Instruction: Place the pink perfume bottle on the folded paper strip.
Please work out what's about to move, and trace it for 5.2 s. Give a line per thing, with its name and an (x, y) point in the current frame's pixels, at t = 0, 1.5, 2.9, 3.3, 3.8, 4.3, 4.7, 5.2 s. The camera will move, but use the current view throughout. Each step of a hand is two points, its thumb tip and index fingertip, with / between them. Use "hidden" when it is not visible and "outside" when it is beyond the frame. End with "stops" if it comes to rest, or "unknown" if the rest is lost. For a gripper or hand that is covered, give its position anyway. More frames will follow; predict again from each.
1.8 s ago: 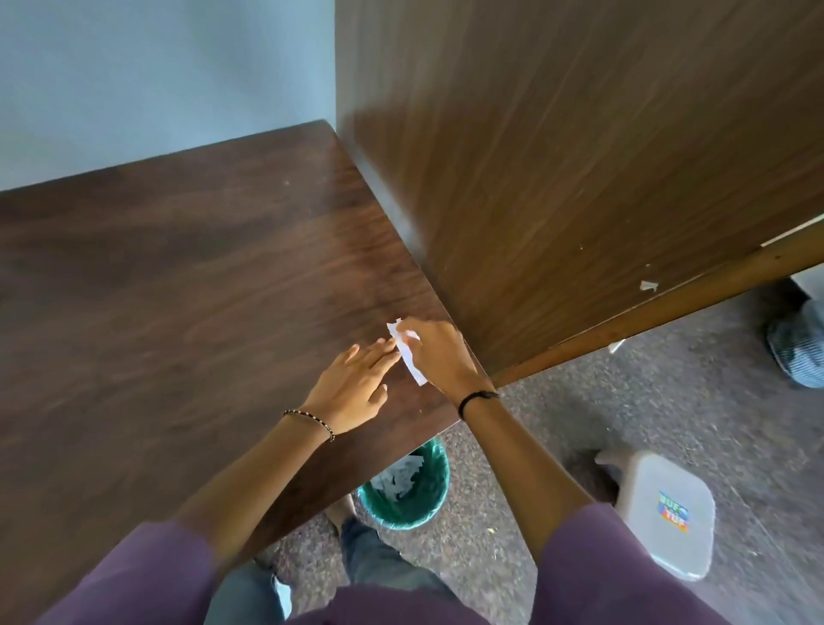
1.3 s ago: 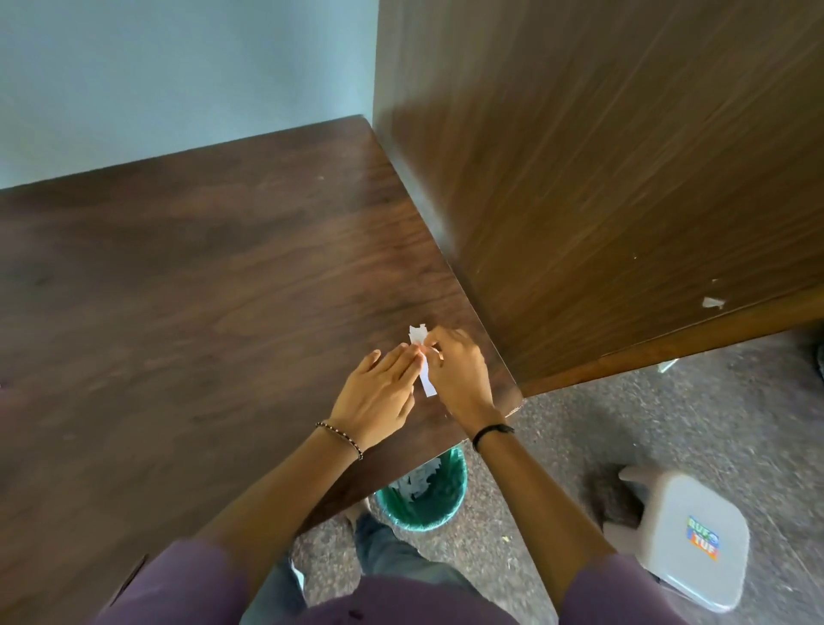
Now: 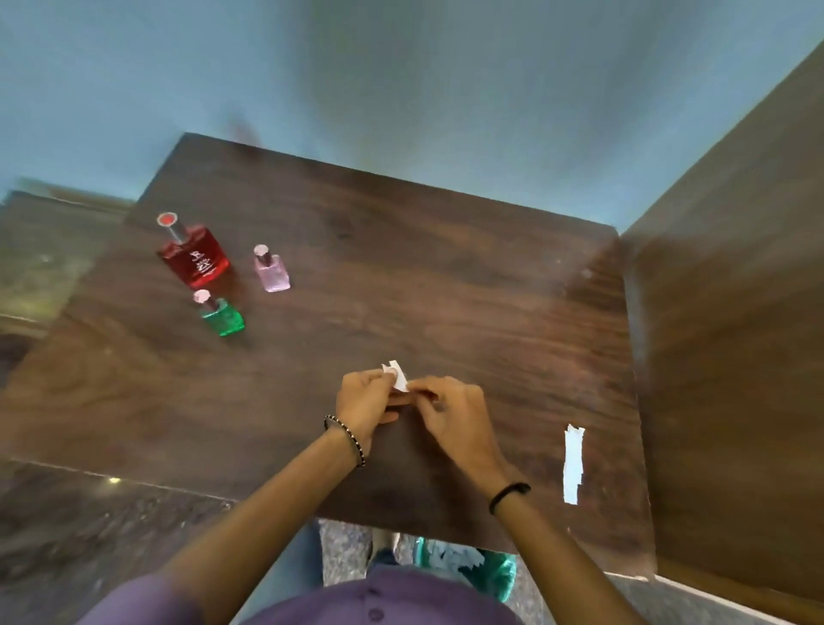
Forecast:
pink perfume bottle: (272, 273) (406, 387) (445, 383) (432, 392) (441, 402) (442, 404) (446, 406) (464, 402)
folded white paper strip: (395, 375) hidden (413, 371) (413, 381) (418, 379) (425, 384) stops
metallic cap of pink perfume: (263, 254) (397, 352) (409, 358) (413, 363) stops
left hand: (394, 375)/(408, 383) (390, 357)/(403, 366) (413, 344)/(422, 360) (416, 348)/(425, 367) (423, 348)/(435, 364) (426, 350)/(434, 370) (426, 355)/(434, 373) (421, 352)/(430, 365)
right hand: (420, 396)/(408, 384) (390, 374)/(385, 385) (435, 381)/(433, 351) (421, 384)/(420, 354) (416, 387)/(425, 362) (417, 395)/(431, 364) (423, 395)/(435, 367) (441, 401)/(460, 392)

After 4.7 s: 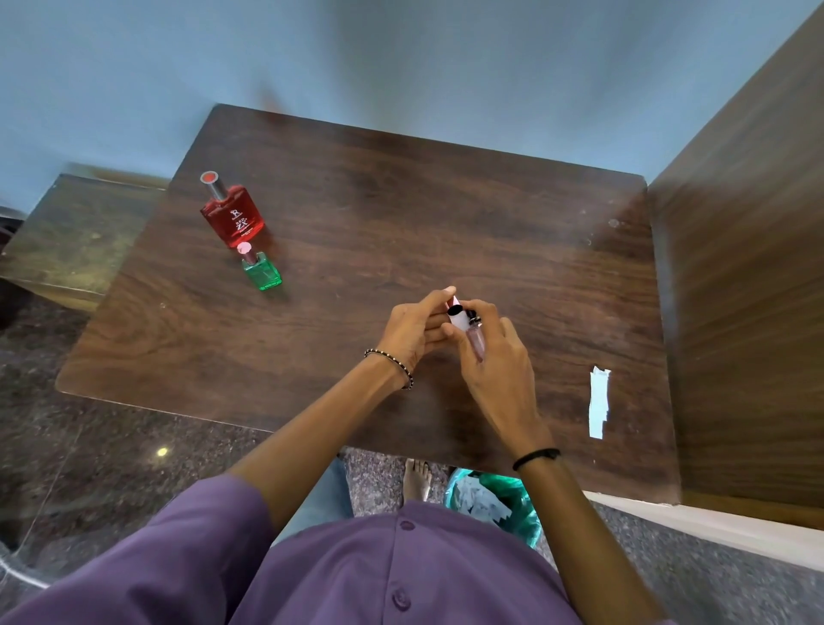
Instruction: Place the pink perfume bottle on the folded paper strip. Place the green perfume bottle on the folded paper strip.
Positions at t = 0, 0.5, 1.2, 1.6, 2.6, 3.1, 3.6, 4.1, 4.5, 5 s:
pink perfume bottle: (476, 339) (494, 335) (462, 330) (469, 325) (434, 230) (408, 192) (406, 199) stops
folded white paper strip: (460, 321) (457, 319) hidden hidden (408, 251) (406, 226) stops
metallic cap of pink perfume: (455, 305) (449, 305) (455, 297) (465, 291) (436, 193) (412, 167) (408, 177) stops
left hand: (457, 294)/(464, 311) (451, 292)/(459, 307) (455, 285)/(468, 303) (464, 281)/(470, 299) (405, 252)/(406, 254) (406, 224)/(400, 234) (403, 220)/(399, 234) (403, 243)/(403, 256) (463, 308)/(461, 321) (549, 379)/(556, 369)
right hand: (455, 326)/(465, 305) (472, 334)/(490, 328) (457, 321)/(459, 329) (472, 319)/(463, 326) (427, 232)/(437, 229) (405, 196)/(408, 183) (406, 207)/(407, 193) (435, 240)/(435, 216) (477, 314)/(480, 294) (598, 411)/(594, 373)

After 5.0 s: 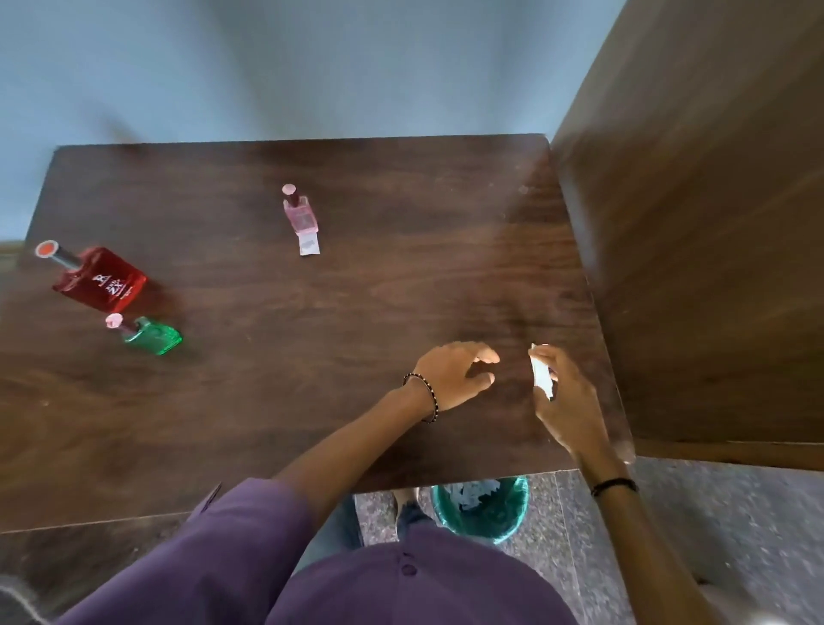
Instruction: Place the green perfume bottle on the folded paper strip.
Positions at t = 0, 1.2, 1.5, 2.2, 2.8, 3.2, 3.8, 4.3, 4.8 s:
left hand: (488, 374)/(494, 360) (488, 398)/(503, 352) (491, 396)/(503, 352) (495, 393)/(501, 350) (501, 390)/(508, 349) (500, 392)/(507, 351) (498, 393)/(505, 352) (496, 390)/(513, 366) (501, 395)/(510, 373)
right hand: (542, 391)/(532, 354) (512, 380)/(522, 352) (514, 378)/(524, 353) (510, 379)/(524, 355) (509, 376)/(524, 355) (516, 364)/(522, 353) (525, 363)/(525, 353) (516, 366)/(524, 359) (527, 367)/(538, 357)

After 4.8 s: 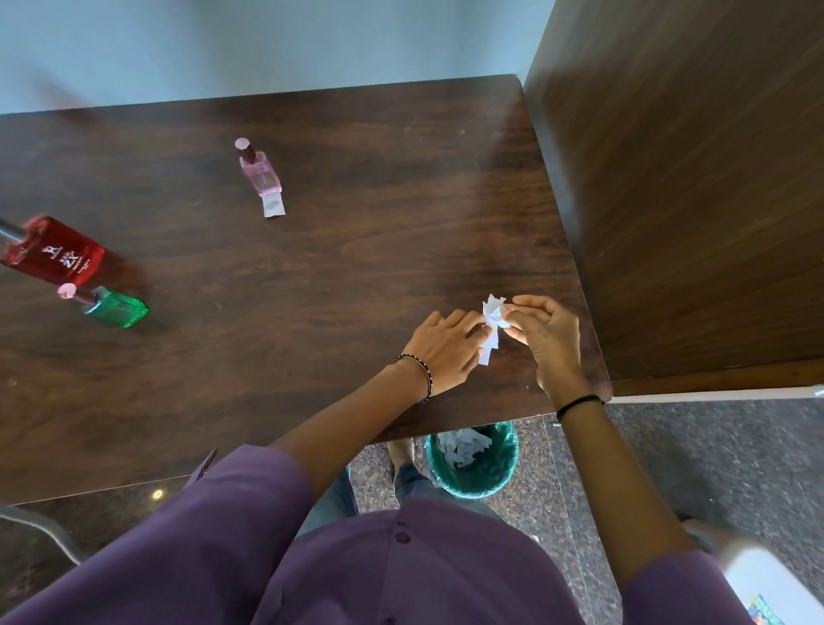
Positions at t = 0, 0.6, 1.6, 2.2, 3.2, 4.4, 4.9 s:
green perfume bottle: (117, 308) (117, 308) (117, 308) (117, 308) (110, 304) (367, 310) (370, 313)
folded white paper strip: (497, 314) (499, 315) (530, 313) (381, 290) hidden hidden (315, 274)
metallic cap of green perfume: (73, 292) (73, 292) (73, 292) (73, 292) (73, 293) (327, 274) (306, 258)
left hand: (478, 344)/(487, 323) (466, 349)/(481, 329) (476, 349)/(492, 320) (383, 297)/(389, 299) (217, 319)/(223, 320) (338, 264)/(351, 291) (313, 242)/(323, 260)
right hand: (503, 315)/(514, 305) (504, 315)/(512, 309) (541, 314)/(546, 308) (396, 311)/(403, 295) (100, 324)/(114, 307) (332, 302)/(339, 307) (334, 310)/(353, 318)

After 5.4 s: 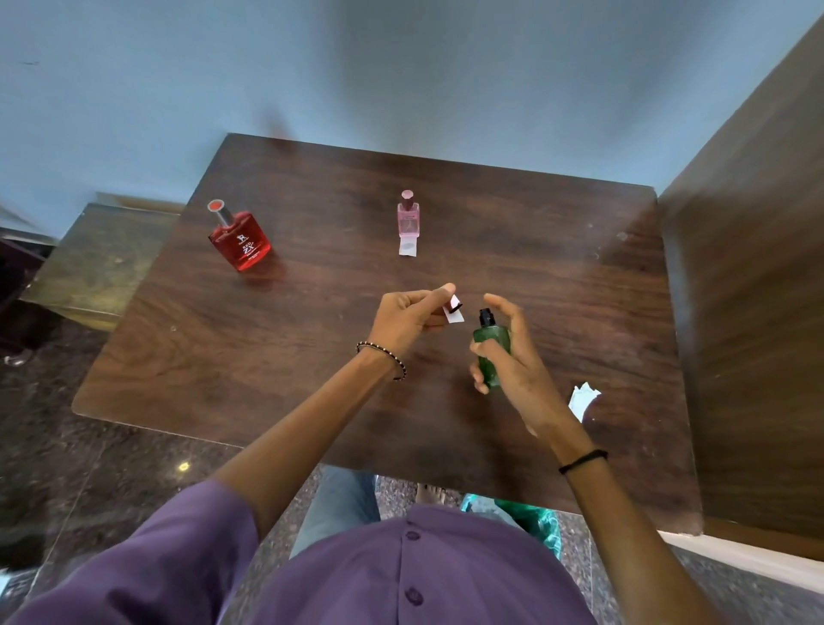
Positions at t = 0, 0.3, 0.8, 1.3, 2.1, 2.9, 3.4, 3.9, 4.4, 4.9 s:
green perfume bottle: (492, 350) (480, 333) (478, 328) (504, 346) (503, 342) (491, 338) (491, 339) (517, 335) (545, 351) (506, 337)
folded white paper strip: (455, 316) (462, 318) (469, 318) (477, 315) (469, 322) (474, 321) (475, 321) (485, 315) stops
metallic cap of green perfume: (453, 303) (461, 299) (464, 298) (461, 305) (457, 307) (467, 300) (469, 300) (471, 301) (478, 302) (487, 299)
left hand: (451, 289)/(457, 305) (459, 286)/(464, 304) (462, 287)/(469, 302) (458, 292)/(468, 304) (454, 293)/(462, 304) (465, 290)/(473, 302) (467, 289)/(476, 302) (469, 288)/(478, 301) (475, 289)/(483, 304) (485, 287)/(490, 300)
right hand: (476, 343)/(481, 299) (469, 334)/(467, 304) (469, 324)/(475, 306) (493, 319)/(501, 301) (479, 326)/(489, 296) (479, 334)/(480, 305) (480, 333)/(481, 303) (496, 327)/(501, 306) (548, 309)/(523, 295) (482, 333)/(492, 302)

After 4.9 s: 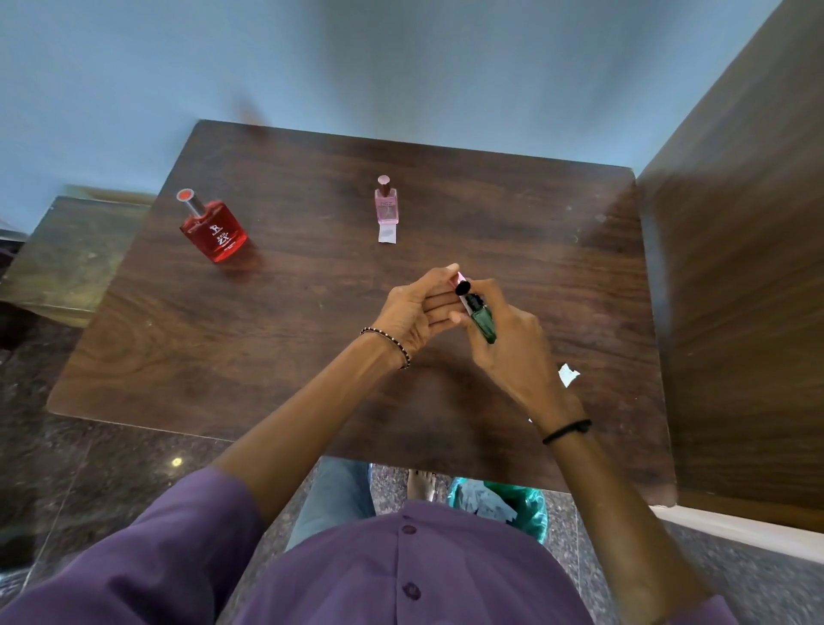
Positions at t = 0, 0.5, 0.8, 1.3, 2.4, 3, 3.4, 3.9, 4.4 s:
green perfume bottle: (483, 321) (491, 323) (492, 322) (521, 323) (520, 348) (515, 348) (516, 348) (518, 346) (528, 342)
folded white paper strip: (466, 304) (471, 302) (474, 301) (477, 300) (482, 304) (481, 303) (482, 302) (478, 306) (483, 300)
right hand: (459, 318)/(469, 287) (468, 306)/(475, 286) (470, 307)/(480, 283) (500, 292)/(491, 290) (516, 300)/(494, 303) (508, 299)/(493, 310) (510, 298)/(482, 305) (516, 300)/(482, 299) (518, 304)/(502, 294)

